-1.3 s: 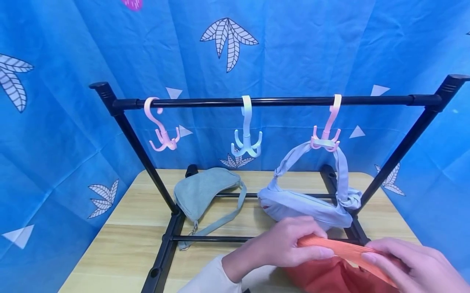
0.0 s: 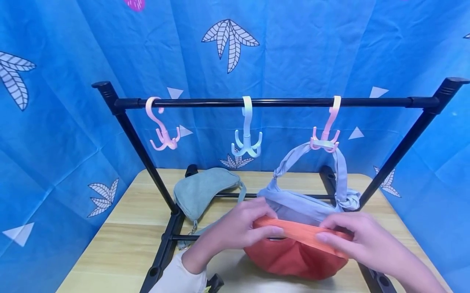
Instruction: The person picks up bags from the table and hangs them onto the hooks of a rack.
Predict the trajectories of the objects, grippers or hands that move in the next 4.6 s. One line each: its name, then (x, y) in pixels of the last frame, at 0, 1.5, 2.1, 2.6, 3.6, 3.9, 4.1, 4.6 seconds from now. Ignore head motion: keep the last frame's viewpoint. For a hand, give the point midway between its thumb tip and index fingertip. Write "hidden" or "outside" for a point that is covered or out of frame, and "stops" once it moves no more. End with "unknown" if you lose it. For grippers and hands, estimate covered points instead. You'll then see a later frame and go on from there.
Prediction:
red bag with orange strap: (295, 256) (262, 225) (259, 215) (259, 206) (252, 187) stops
left hand: (277, 231) (243, 205) (241, 188) (239, 173) (231, 144) (231, 136) stops
right hand: (318, 238) (280, 208) (280, 186) (277, 172) (273, 146) (271, 138) stops

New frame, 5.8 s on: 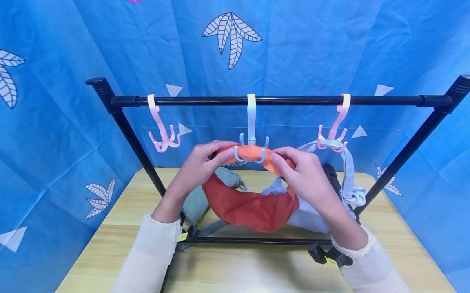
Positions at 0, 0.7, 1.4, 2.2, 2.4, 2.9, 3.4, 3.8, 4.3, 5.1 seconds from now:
left hand: (233, 150) (233, 156) (227, 162) (221, 179) (219, 181) (214, 187) (211, 192) (210, 198) (213, 208) (214, 219)
right hand: (269, 156) (271, 162) (270, 175) (277, 177) (277, 178) (277, 178) (278, 181) (275, 189) (266, 202) (253, 212)

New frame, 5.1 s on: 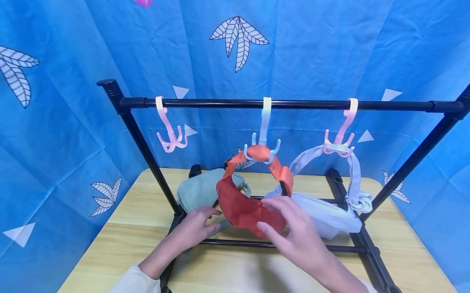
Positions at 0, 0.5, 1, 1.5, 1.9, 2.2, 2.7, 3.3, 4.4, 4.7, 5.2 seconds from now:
left hand: (217, 220) (217, 225) (216, 228) (214, 230) (214, 230) (212, 231) (212, 231) (213, 229) (206, 233) (205, 236) (203, 240)
right hand: (257, 215) (250, 219) (246, 221) (243, 226) (241, 227) (237, 229) (234, 231) (230, 233) (222, 235) (220, 233) (216, 232)

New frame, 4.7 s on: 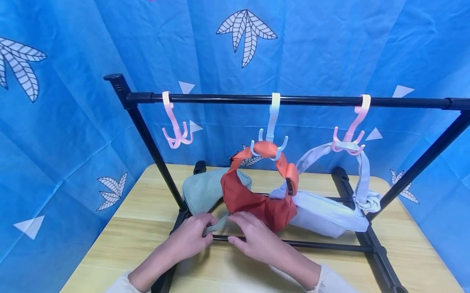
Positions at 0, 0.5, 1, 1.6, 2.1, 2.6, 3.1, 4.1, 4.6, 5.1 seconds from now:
green shoulder bag: (206, 189) (206, 190) (207, 190) (207, 189) (209, 190) (210, 191) (209, 192) (214, 194) (220, 222) (216, 218)
left hand: (210, 232) (208, 235) (207, 239) (209, 246) (204, 243) (197, 236) (195, 228) (209, 204) (200, 183) (185, 170)
right hand: (225, 229) (221, 228) (220, 225) (221, 226) (223, 229) (223, 227) (220, 219) (225, 194) (223, 179) (219, 172)

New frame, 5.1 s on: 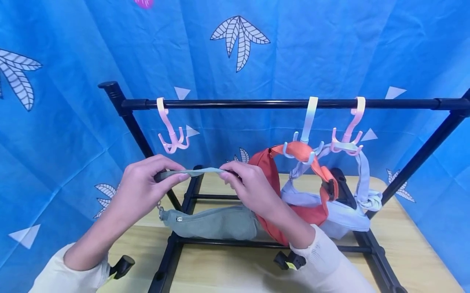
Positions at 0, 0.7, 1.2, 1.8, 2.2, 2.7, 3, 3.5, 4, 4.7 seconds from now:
green shoulder bag: (213, 223) (205, 218) (198, 211) (200, 203) (199, 198) (199, 196) (199, 196) (199, 201) (200, 204) (204, 210)
left hand: (182, 175) (167, 165) (159, 157) (155, 145) (152, 139) (151, 137) (151, 139) (152, 145) (155, 150) (155, 156)
right hand: (215, 176) (207, 165) (202, 154) (200, 139) (198, 131) (196, 128) (195, 129) (196, 138) (197, 147) (199, 161)

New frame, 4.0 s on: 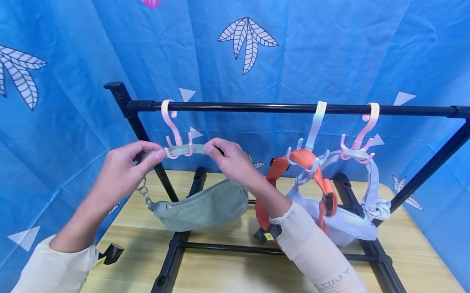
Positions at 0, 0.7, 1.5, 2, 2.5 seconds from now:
green shoulder bag: (204, 208) (208, 215) (211, 218) (211, 220) (214, 223)
left hand: (159, 153) (160, 158) (166, 172) (166, 175) (165, 178)
right hand: (202, 150) (204, 164) (220, 179) (228, 187) (235, 193)

